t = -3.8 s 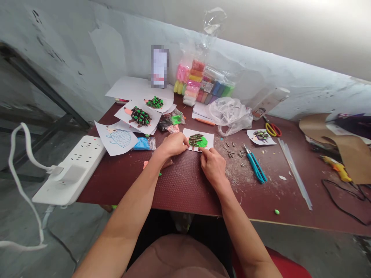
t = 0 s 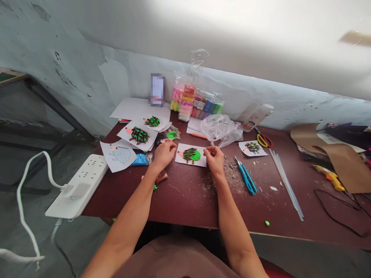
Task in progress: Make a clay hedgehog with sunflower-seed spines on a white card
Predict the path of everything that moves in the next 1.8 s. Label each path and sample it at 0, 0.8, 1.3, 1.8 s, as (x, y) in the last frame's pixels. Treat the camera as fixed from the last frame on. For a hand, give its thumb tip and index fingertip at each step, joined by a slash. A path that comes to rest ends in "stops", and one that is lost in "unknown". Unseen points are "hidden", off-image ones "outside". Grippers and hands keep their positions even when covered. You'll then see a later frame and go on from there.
left hand: (173, 148)/(176, 147) (174, 150)/(176, 149) (174, 151)/(176, 149) (173, 157)/(176, 153)
right hand: (204, 148)/(206, 152) (212, 147)/(210, 154) (211, 151)/(207, 151) (208, 151)/(206, 149)

